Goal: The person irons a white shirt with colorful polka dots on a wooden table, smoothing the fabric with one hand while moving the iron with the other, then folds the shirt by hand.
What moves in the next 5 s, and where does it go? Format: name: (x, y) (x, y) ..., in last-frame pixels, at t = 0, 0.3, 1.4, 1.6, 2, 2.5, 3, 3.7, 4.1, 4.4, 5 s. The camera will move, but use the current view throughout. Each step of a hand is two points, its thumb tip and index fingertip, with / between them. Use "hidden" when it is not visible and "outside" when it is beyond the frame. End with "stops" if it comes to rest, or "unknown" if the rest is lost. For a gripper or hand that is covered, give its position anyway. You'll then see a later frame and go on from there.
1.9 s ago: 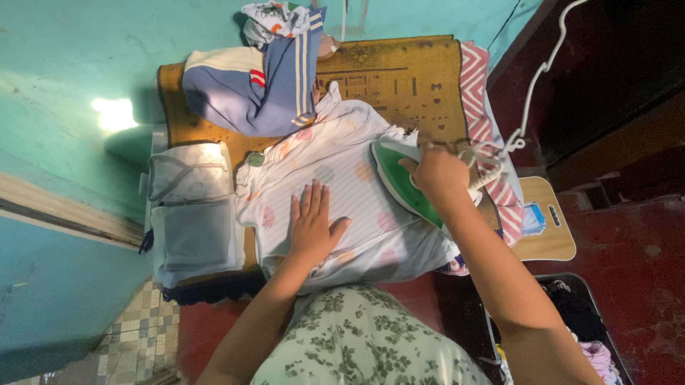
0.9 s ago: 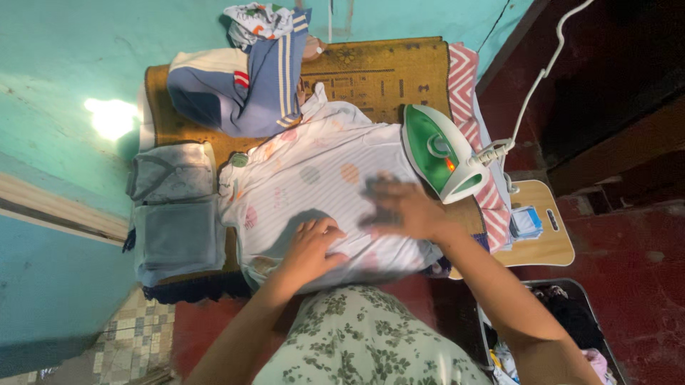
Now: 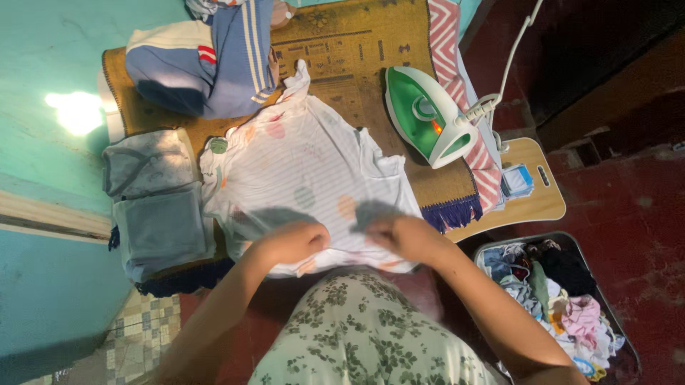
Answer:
green and white iron: (428, 117) (428, 117) (414, 132) (377, 169) (384, 155) (328, 164) (323, 160) (407, 129) (413, 105) stops
white polka dot shirt: (305, 187) (309, 185) (320, 200) (316, 203) (317, 200) (319, 205) (314, 202) (317, 197) (318, 196) (325, 200) (310, 204)
left hand: (327, 242)/(326, 242) (363, 138)/(360, 141) (276, 143)/(250, 122) (266, 143)/(253, 127) (295, 177)/(285, 161) (256, 180)/(244, 159) (251, 181)/(243, 159) (251, 179)/(245, 158) (295, 151)/(292, 139) (324, 114)/(301, 88) (199, 73)/(205, 62)
right hand: (373, 242)/(371, 233) (380, 185)/(380, 175) (409, 110)/(422, 90) (353, 158)/(373, 147) (364, 132)/(390, 126) (300, 158)/(312, 138) (291, 154)/(306, 136) (389, 107)/(406, 94) (378, 116)/(375, 95) (366, 149)/(356, 125) (365, 180)/(370, 172)

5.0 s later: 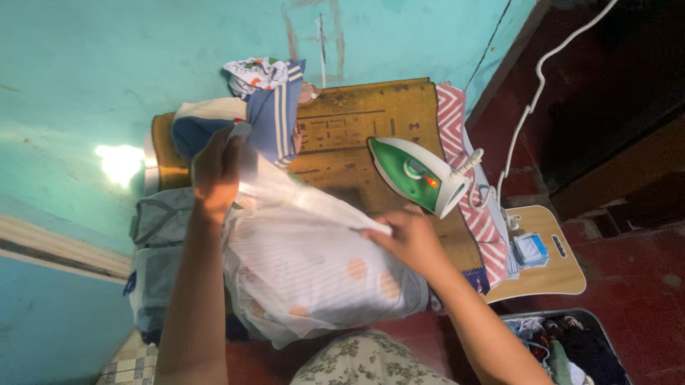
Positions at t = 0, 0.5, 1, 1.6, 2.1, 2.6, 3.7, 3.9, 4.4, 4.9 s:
green and white iron: (420, 174) (420, 174) (420, 174) (420, 174) (420, 174) (420, 174) (369, 240) (341, 248) (329, 257) (371, 208)
white polka dot shirt: (316, 257) (340, 248) (346, 248) (341, 254) (336, 254) (345, 244) (337, 261) (335, 268) (336, 260) (343, 248)
left hand: (232, 138)/(239, 130) (318, 146)/(310, 143) (346, 153)/(335, 142) (334, 140)/(335, 136) (345, 177)/(343, 174) (356, 166)/(354, 148) (249, 246)/(239, 244) (235, 242)/(229, 246) (260, 238)/(233, 233) (268, 207)/(259, 201)
right hand: (369, 237)/(373, 230) (428, 244)/(433, 232) (395, 250)/(392, 233) (369, 256)/(379, 223) (366, 258)/(377, 222) (364, 265)/(381, 220) (357, 246)/(380, 221) (320, 258)/(349, 231) (312, 272)/(334, 242) (362, 216)/(374, 186)

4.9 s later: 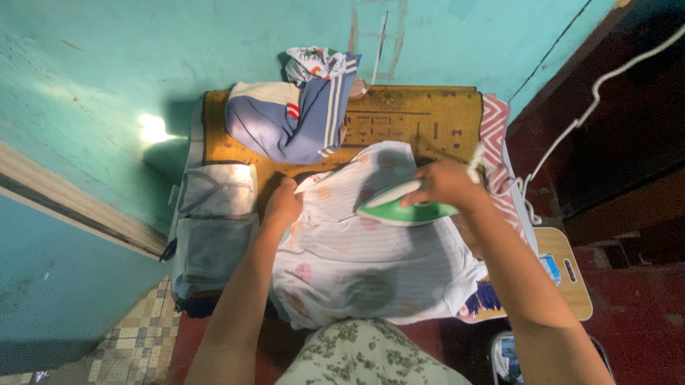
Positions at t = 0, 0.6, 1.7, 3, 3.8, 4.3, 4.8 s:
green and white iron: (412, 203) (374, 183) (371, 158) (331, 183) (358, 232) (465, 188) (471, 185)
white polka dot shirt: (369, 241) (361, 245) (365, 240) (352, 244) (367, 246) (372, 239) (413, 241)
left hand: (303, 191)/(294, 184) (279, 181)/(273, 177) (318, 166)/(311, 153) (272, 201)/(271, 193) (273, 193)/(275, 179) (285, 193)/(294, 180) (434, 171)/(405, 102)
right hand: (404, 210)/(415, 183) (361, 187)/(381, 170) (355, 161)/(380, 144) (317, 186)/(343, 172) (340, 238)/(362, 216) (451, 161)/(484, 153) (374, 278)/(389, 248)

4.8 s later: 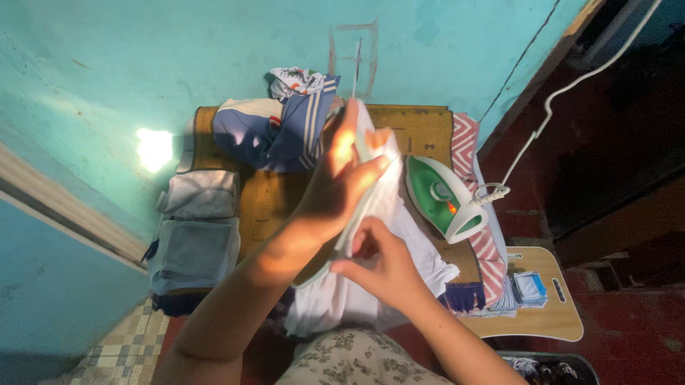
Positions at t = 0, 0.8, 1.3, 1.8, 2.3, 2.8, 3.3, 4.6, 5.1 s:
white polka dot shirt: (369, 230) (362, 143) (341, 191) (338, 203) (334, 200) (336, 200) (337, 201) (335, 207) (338, 209)
left hand: (381, 163)/(356, 105) outside (337, 235)/(340, 218) (337, 251)/(342, 252) (342, 256)/(346, 253) (349, 255)/(352, 245) (355, 254)/(360, 243) (326, 251)/(328, 253) (316, 255)/(325, 257)
right hand: (337, 268)/(352, 241) (495, 74)/(489, 87) (388, 251)/(385, 241) (384, 267)/(382, 258) (359, 263)/(360, 264) (365, 265)/(358, 264) (368, 258)/(365, 260) (377, 277)/(376, 264) (391, 273)/(391, 270)

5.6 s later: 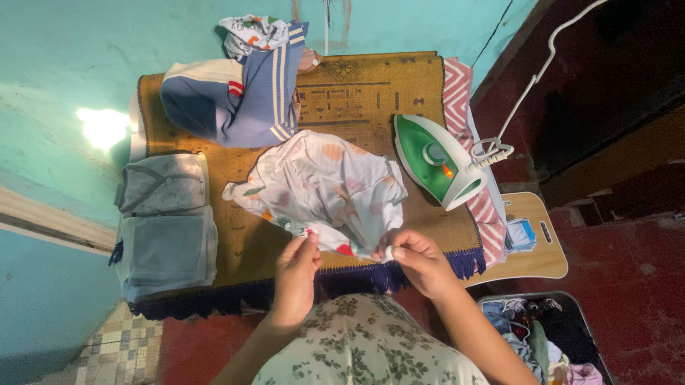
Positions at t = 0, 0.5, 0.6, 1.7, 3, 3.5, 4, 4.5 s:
left hand: (310, 238)/(315, 239) (351, 253)/(351, 248) (350, 253)/(351, 248) (352, 258)/(352, 253) (307, 222)/(312, 221) (354, 242)/(351, 238) (353, 244)/(353, 240) (346, 242)/(349, 240)
right hand: (398, 252)/(395, 255) (364, 257)/(367, 251) (363, 257)/(366, 250) (360, 259)/(362, 248) (387, 243)/(388, 243) (368, 248)/(371, 239) (367, 250)/(370, 240) (354, 267)/(359, 258)

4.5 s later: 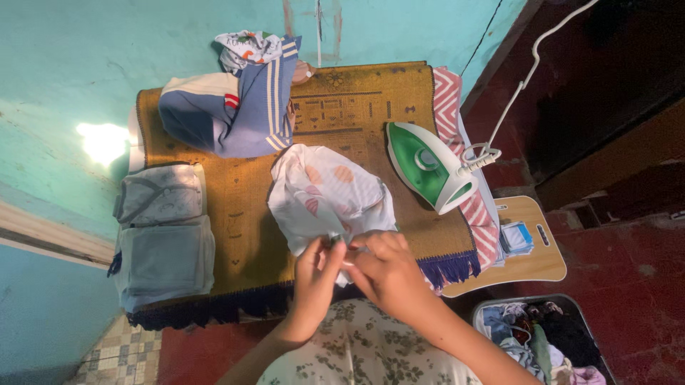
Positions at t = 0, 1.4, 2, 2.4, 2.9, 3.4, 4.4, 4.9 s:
white polka dot shirt: (330, 201) (325, 210) (330, 214) stops
left hand: (344, 249)/(346, 247) (277, 215)/(288, 213) (351, 249)/(350, 241) (363, 255)/(360, 248) (365, 257)/(362, 251) (336, 238)/(340, 238) (358, 255)/(357, 248) (367, 260)/(366, 253)
right hand: (352, 272)/(356, 263) (379, 254)/(380, 247) (390, 258)/(392, 257) (380, 260)/(383, 250) (380, 261)/(382, 252) (372, 271)/(374, 261) (393, 264)/(393, 264) (384, 266)/(383, 258)

